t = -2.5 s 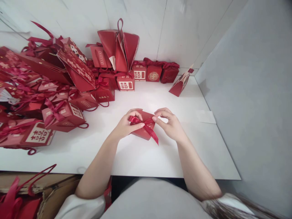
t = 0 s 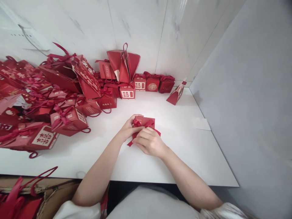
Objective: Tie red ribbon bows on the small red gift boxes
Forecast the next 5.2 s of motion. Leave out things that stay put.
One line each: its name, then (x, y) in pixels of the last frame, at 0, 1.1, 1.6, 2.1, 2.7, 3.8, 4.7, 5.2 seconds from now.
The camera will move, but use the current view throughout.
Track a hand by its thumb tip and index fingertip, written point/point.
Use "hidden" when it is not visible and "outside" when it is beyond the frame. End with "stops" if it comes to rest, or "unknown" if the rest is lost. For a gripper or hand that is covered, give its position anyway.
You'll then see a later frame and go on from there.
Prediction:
left hand: (145, 127)/(143, 117) (141, 130)/(140, 119) (143, 130)/(136, 113) (139, 126)/(137, 114) (139, 128)/(135, 115) (136, 126)/(136, 121) (144, 125)/(138, 121) (133, 130)/(132, 138)
right hand: (134, 142)/(133, 143) (147, 134)/(148, 121) (142, 132)/(146, 115) (145, 128)/(143, 120) (146, 128)/(147, 117) (144, 132)/(148, 118) (149, 119)/(142, 119) (147, 124)/(146, 122)

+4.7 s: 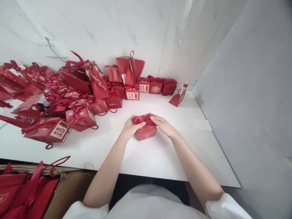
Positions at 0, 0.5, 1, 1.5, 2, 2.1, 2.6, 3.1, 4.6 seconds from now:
left hand: (147, 122)/(141, 119) (137, 126)/(136, 133) (143, 118)/(142, 114) (146, 124)/(146, 116) (129, 112)/(129, 110) (138, 116)/(139, 112) (147, 123)/(146, 117) (138, 114)/(141, 114) (144, 124)/(144, 121)
right hand: (151, 117)/(145, 117) (150, 121)/(149, 120) (156, 119)/(155, 120) (154, 123)/(155, 123) (160, 116)/(158, 115) (146, 127)/(145, 125) (138, 134)/(135, 134) (140, 131)/(137, 129) (157, 122)/(154, 119)

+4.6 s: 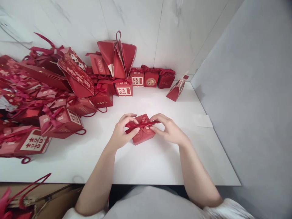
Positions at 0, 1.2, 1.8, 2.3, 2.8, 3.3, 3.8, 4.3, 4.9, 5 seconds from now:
left hand: (139, 129)/(138, 125) (131, 122)/(130, 125) (134, 125)/(126, 133) (132, 120)/(128, 128) (133, 122)/(125, 131) (132, 124)/(128, 133) (133, 124)/(128, 134) (132, 126)/(125, 135) (142, 125)/(138, 121) (144, 128)/(141, 123)
right hand: (153, 126)/(150, 122) (161, 123)/(159, 127) (147, 116)/(149, 124) (150, 113)/(148, 122) (147, 118)/(152, 124) (149, 117)/(151, 124) (152, 117)/(152, 124) (153, 118)/(149, 122) (150, 118)/(150, 123) (150, 118)/(151, 124)

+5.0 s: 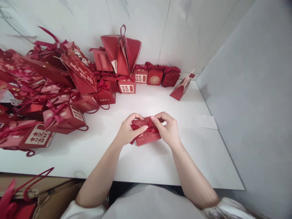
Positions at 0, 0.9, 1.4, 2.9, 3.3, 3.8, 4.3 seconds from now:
left hand: (147, 127)/(143, 122) (131, 114)/(134, 120) (132, 117)/(127, 126) (147, 126)/(142, 117) (135, 116)/(137, 115) (137, 128)/(131, 135) (136, 129)/(130, 134)
right hand: (153, 117)/(153, 123) (168, 114)/(167, 123) (161, 132)/(166, 137) (156, 130)/(163, 137) (158, 131)/(166, 136) (148, 125)/(146, 126) (145, 127)/(143, 127)

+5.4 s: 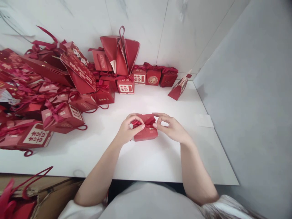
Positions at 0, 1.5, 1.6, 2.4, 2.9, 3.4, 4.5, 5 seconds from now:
left hand: (144, 126)/(143, 124) (139, 120)/(140, 114) (139, 118)/(141, 116) (137, 117)/(137, 124) (136, 116)/(140, 116) (134, 117)/(139, 116) (135, 117)/(140, 119) (137, 118)/(141, 119)
right hand: (154, 126)/(158, 129) (151, 119)/(148, 116) (151, 118)/(149, 113) (151, 114)/(148, 111) (152, 114)/(149, 111) (152, 115)/(150, 110) stops

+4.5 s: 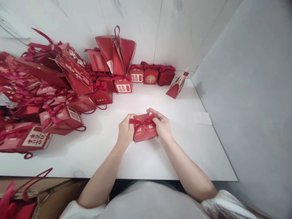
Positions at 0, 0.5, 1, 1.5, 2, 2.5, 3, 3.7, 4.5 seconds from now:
small red gift box with ribbon bow: (145, 127) (147, 128) (146, 127) (144, 127) (141, 129) (142, 128) (142, 128) (139, 113) (135, 111)
left hand: (133, 117)/(138, 118) (134, 118)/(139, 119) (135, 117)/(139, 119) (134, 117)/(135, 116) (130, 115)/(134, 115) (136, 118)/(138, 117) (136, 146)/(131, 109) (136, 126)/(128, 105) (135, 125)/(123, 104)
right hand: (150, 113)/(149, 109) (150, 114)/(149, 109) (151, 115)/(150, 110) (151, 115)/(148, 112) (150, 114)/(146, 113) (148, 118)/(145, 113) (157, 117)/(153, 108) (155, 114)/(154, 115) (162, 108)/(161, 114)

